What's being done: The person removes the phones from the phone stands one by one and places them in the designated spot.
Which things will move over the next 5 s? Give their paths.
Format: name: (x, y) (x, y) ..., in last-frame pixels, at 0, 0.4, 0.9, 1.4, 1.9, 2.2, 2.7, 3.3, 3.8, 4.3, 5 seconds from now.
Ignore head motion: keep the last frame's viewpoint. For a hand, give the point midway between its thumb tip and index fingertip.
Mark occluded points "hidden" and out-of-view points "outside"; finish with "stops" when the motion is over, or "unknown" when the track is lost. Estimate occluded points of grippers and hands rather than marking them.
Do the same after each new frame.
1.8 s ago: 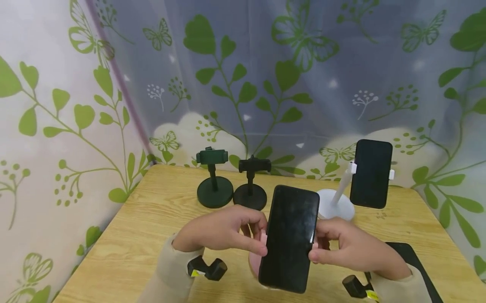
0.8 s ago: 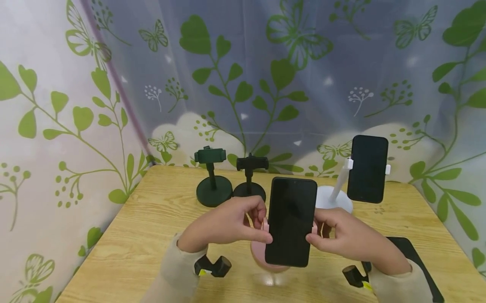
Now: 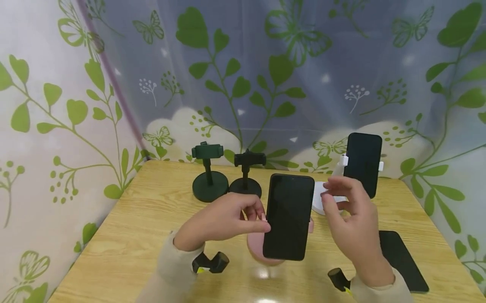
pink phone stand: (262, 238) (261, 237) (261, 239) (260, 242) (260, 244) (261, 245) (261, 246) stops
left hand: (263, 221) (264, 222) (267, 220) (268, 221) (266, 220) (273, 221) (279, 221) (279, 223) (274, 224) stops
right hand: (319, 186) (302, 187) (263, 181) (263, 186) (270, 187) (270, 188) (267, 187) (266, 188) (267, 189) (268, 189) (271, 186)

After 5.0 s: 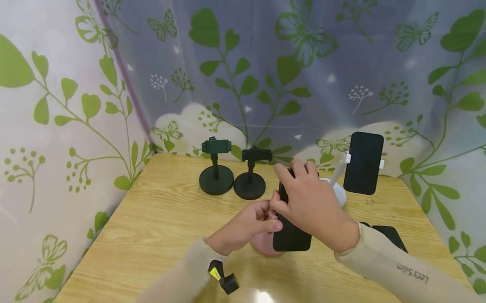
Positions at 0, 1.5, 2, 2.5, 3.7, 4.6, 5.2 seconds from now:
large black smartphone: (293, 210) (291, 213) (289, 205) (292, 205) (296, 213) (293, 217) (300, 217)
left hand: (279, 216) (273, 215) (272, 207) (280, 212) (280, 213) (277, 211) (278, 209)

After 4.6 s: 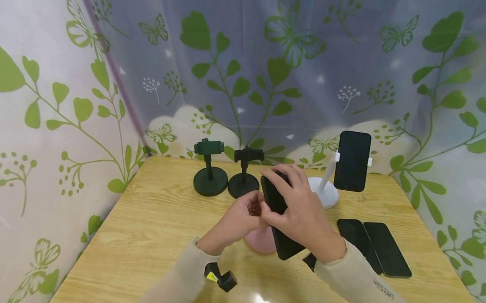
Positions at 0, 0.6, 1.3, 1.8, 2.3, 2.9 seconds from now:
large black smartphone: (283, 215) (290, 214) (353, 230) (410, 219) (423, 237) (422, 250)
pink phone stand: (262, 234) (264, 232) (272, 226) stops
right hand: (262, 185) (271, 185) (337, 202) (388, 199) (396, 205) (393, 219)

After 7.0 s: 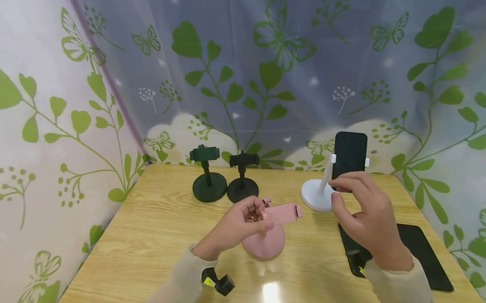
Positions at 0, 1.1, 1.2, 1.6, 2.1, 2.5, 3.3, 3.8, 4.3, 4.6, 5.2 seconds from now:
pink phone stand: (268, 231) (270, 213) (272, 208) (278, 186) (285, 186) stops
left hand: (266, 216) (269, 188) (270, 183) (275, 167) (281, 162) (283, 162) (271, 179) (248, 182) (239, 184) (242, 188) (243, 190)
right hand: (328, 188) (331, 187) (332, 186) (337, 183) (339, 181) (338, 182) (331, 183) (343, 179) (361, 172) (371, 162) (361, 162)

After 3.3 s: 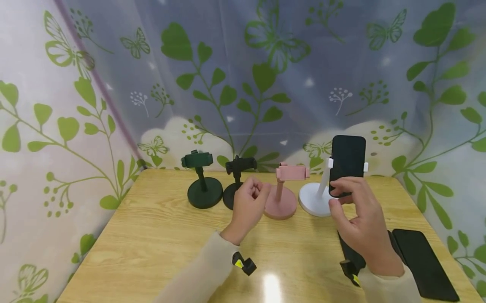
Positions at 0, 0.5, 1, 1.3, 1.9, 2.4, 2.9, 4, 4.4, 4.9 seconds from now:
smaller black smartphone: (347, 166) (347, 166) (347, 166) (347, 166) (347, 167) (347, 168) (347, 170) (349, 168) (362, 164) (368, 165)
white phone stand: (323, 185) (323, 185) (323, 185) (323, 185) (322, 185) (323, 187) (323, 187) (329, 195) (335, 193) (339, 194)
left hand: (266, 185) (242, 189) (233, 191) (236, 195) (237, 197) (237, 201) (242, 216) stops
right hand: (328, 189) (341, 185) (360, 177) (370, 166) (360, 166) (361, 166) (357, 169) (356, 172) (368, 170) (376, 174)

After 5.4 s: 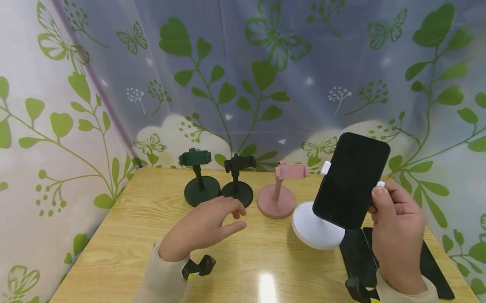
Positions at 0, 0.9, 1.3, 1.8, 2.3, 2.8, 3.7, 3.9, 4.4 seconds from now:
smaller black smartphone: (352, 180) (274, 224) (263, 231) (261, 237) (262, 234) (261, 230) stops
white phone stand: (321, 218) (254, 248) (244, 253) (239, 254) (239, 253) (238, 250) (237, 252) (236, 256) (239, 256)
left hand: (246, 217) (246, 225) (237, 228) (237, 232) (237, 230) (236, 229) (240, 224) (243, 224) (256, 217)
right hand: (365, 184) (290, 216) (279, 222) (276, 230) (276, 226) (277, 225) (280, 227) (277, 219) (270, 195)

